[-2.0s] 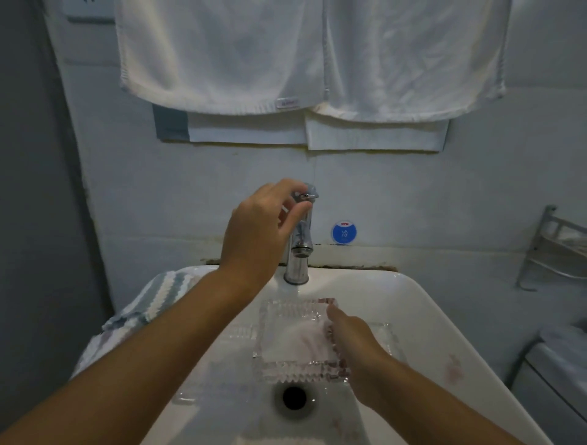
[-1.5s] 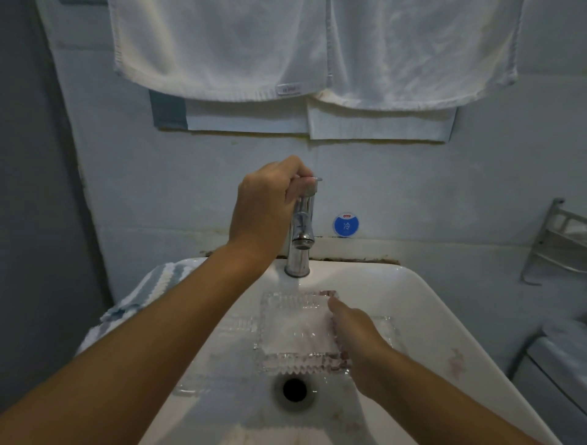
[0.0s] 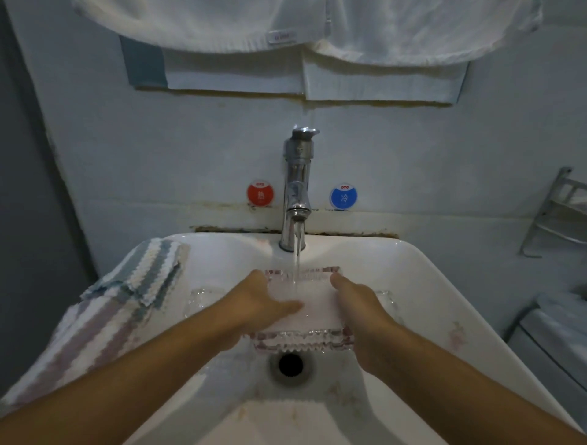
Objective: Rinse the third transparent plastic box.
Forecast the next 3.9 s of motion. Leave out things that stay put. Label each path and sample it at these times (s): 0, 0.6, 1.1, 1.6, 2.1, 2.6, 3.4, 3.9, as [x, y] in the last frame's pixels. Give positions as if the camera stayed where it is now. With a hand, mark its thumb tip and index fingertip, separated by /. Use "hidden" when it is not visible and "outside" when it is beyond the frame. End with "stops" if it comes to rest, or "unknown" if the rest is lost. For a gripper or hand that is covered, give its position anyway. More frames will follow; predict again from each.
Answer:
left hand: [306, 295]/[281, 290] [285, 299]/[285, 290] [279, 285]/[279, 289] [276, 278]/[274, 280] [274, 294]/[288, 308] [277, 292]/[285, 299] [287, 282]/[275, 282] [287, 287]/[274, 293]

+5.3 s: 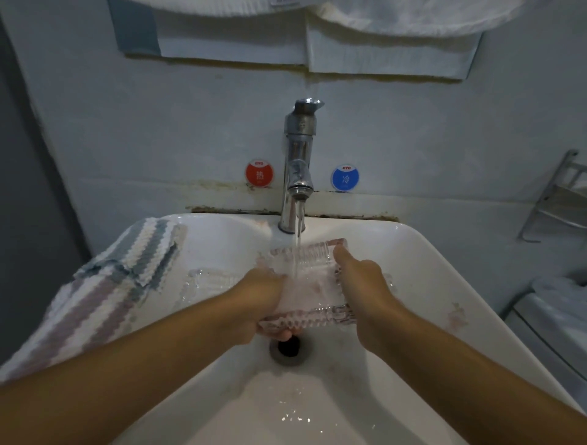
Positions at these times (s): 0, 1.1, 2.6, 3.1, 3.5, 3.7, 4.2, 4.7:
square transparent ribbed plastic box: [304, 286] [299, 272] [297, 298] [292, 311] [291, 317] [296, 308] [301, 310] [309, 313]
left hand: [291, 279]/[299, 294] [286, 264]/[285, 268] [275, 271]/[273, 272] [297, 277]/[267, 272] [301, 276]/[277, 285] [286, 261]/[279, 273] [304, 277]/[288, 279] [293, 268]/[294, 268]
right hand: [345, 250]/[340, 267] [313, 290]/[291, 272] [293, 282]/[309, 290] [294, 289]/[302, 291] [300, 302]/[303, 297] [309, 286]/[310, 289] [324, 295]/[317, 289] [323, 294]/[321, 287]

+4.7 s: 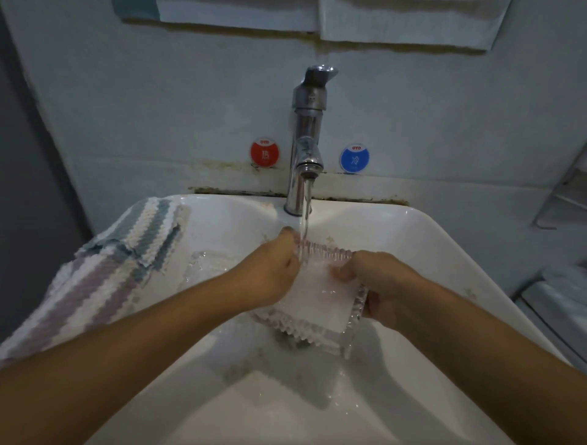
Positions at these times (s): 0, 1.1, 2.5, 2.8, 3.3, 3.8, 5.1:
square transparent ribbed plastic box: [316, 296] [317, 288] [323, 271] [321, 277] [312, 290] [310, 292] [327, 265]
left hand: [300, 251]/[300, 251] [301, 252]/[300, 255] [296, 257]/[304, 270] [305, 242]/[288, 275] [291, 248]/[283, 261] [290, 252]/[285, 268] [295, 246]/[302, 249]
right hand: [330, 278]/[328, 271] [338, 264]/[341, 256] [332, 269]/[335, 259] [324, 257]/[336, 258] [325, 269]/[333, 269] [326, 269]/[335, 266] [344, 241]/[348, 248]

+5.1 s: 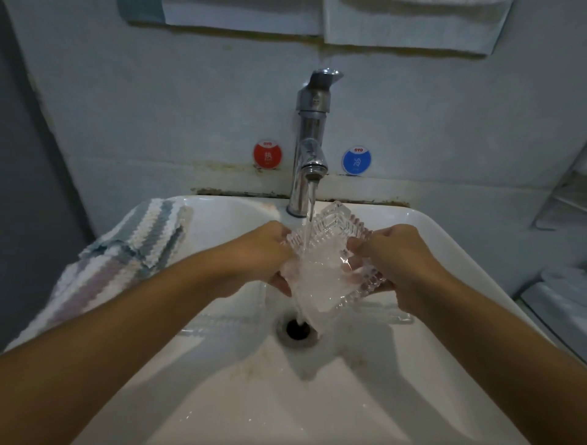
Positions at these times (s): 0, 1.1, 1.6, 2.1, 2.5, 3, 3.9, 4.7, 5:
square transparent ribbed plastic box: [330, 266] [317, 246] [312, 247] [332, 245] [328, 239] [328, 237] [323, 242] [302, 247] [297, 247]
left hand: [299, 247]/[306, 250] [293, 260]/[301, 247] [290, 255]/[295, 247] [310, 279]/[320, 266] [320, 270]/[316, 265] [332, 273]/[321, 258] [320, 271]/[318, 268] [283, 234]/[286, 241] [269, 234]/[271, 232]
right hand: [348, 242]/[351, 249] [321, 267]/[315, 234] [317, 276]/[305, 247] [344, 262]/[338, 245] [349, 256]/[341, 233] [354, 251]/[343, 230] [347, 252]/[336, 240] [314, 268]/[303, 258] [309, 286]/[288, 267]

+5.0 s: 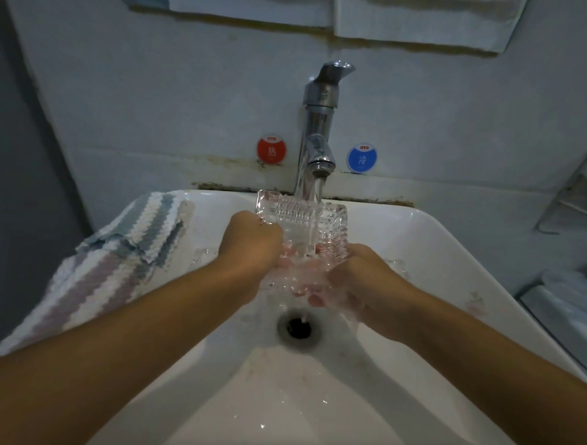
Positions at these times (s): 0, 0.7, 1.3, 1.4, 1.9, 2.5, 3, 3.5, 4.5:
square transparent ribbed plastic box: [301, 245] [301, 247] [304, 251] [308, 255] [309, 258] [330, 265] [342, 270] [341, 268] [337, 264]
left hand: [272, 231]/[274, 229] [271, 234]/[270, 232] [275, 233]/[274, 233] [286, 237]/[282, 240] [294, 231]/[288, 245] [295, 239]/[294, 257] [304, 253]/[309, 270] [310, 255]/[312, 268] [297, 246]/[298, 251]
right hand: [313, 285]/[292, 266] [305, 286]/[290, 267] [301, 283]/[296, 273] [302, 267]/[308, 272] [306, 267]/[313, 275] [355, 254]/[356, 254] [364, 256]/[363, 260] [368, 254]/[363, 259] [360, 239]/[356, 251]

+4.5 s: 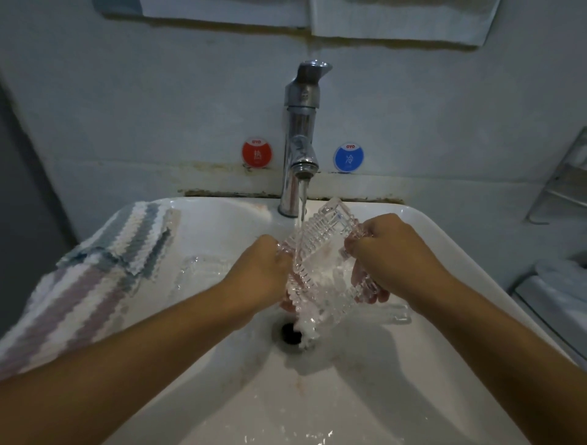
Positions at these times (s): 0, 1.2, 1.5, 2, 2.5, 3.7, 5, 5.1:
square transparent ribbed plastic box: [327, 266] [322, 253] [324, 257] [327, 244] [315, 248] [321, 241] [315, 248] [313, 249]
left hand: [286, 250]/[288, 254] [296, 258]/[292, 264] [306, 277]/[310, 264] [322, 271]/[314, 236] [309, 286]/[304, 269] [322, 266]/[314, 262] [303, 265]/[299, 265] [293, 271]/[293, 262]
right hand: [349, 240]/[346, 251] [351, 231]/[347, 247] [352, 235]/[344, 249] [359, 230]/[348, 245] [343, 234]/[336, 247] [348, 226]/[340, 227] [321, 271]/[325, 243] [326, 276]/[324, 243]

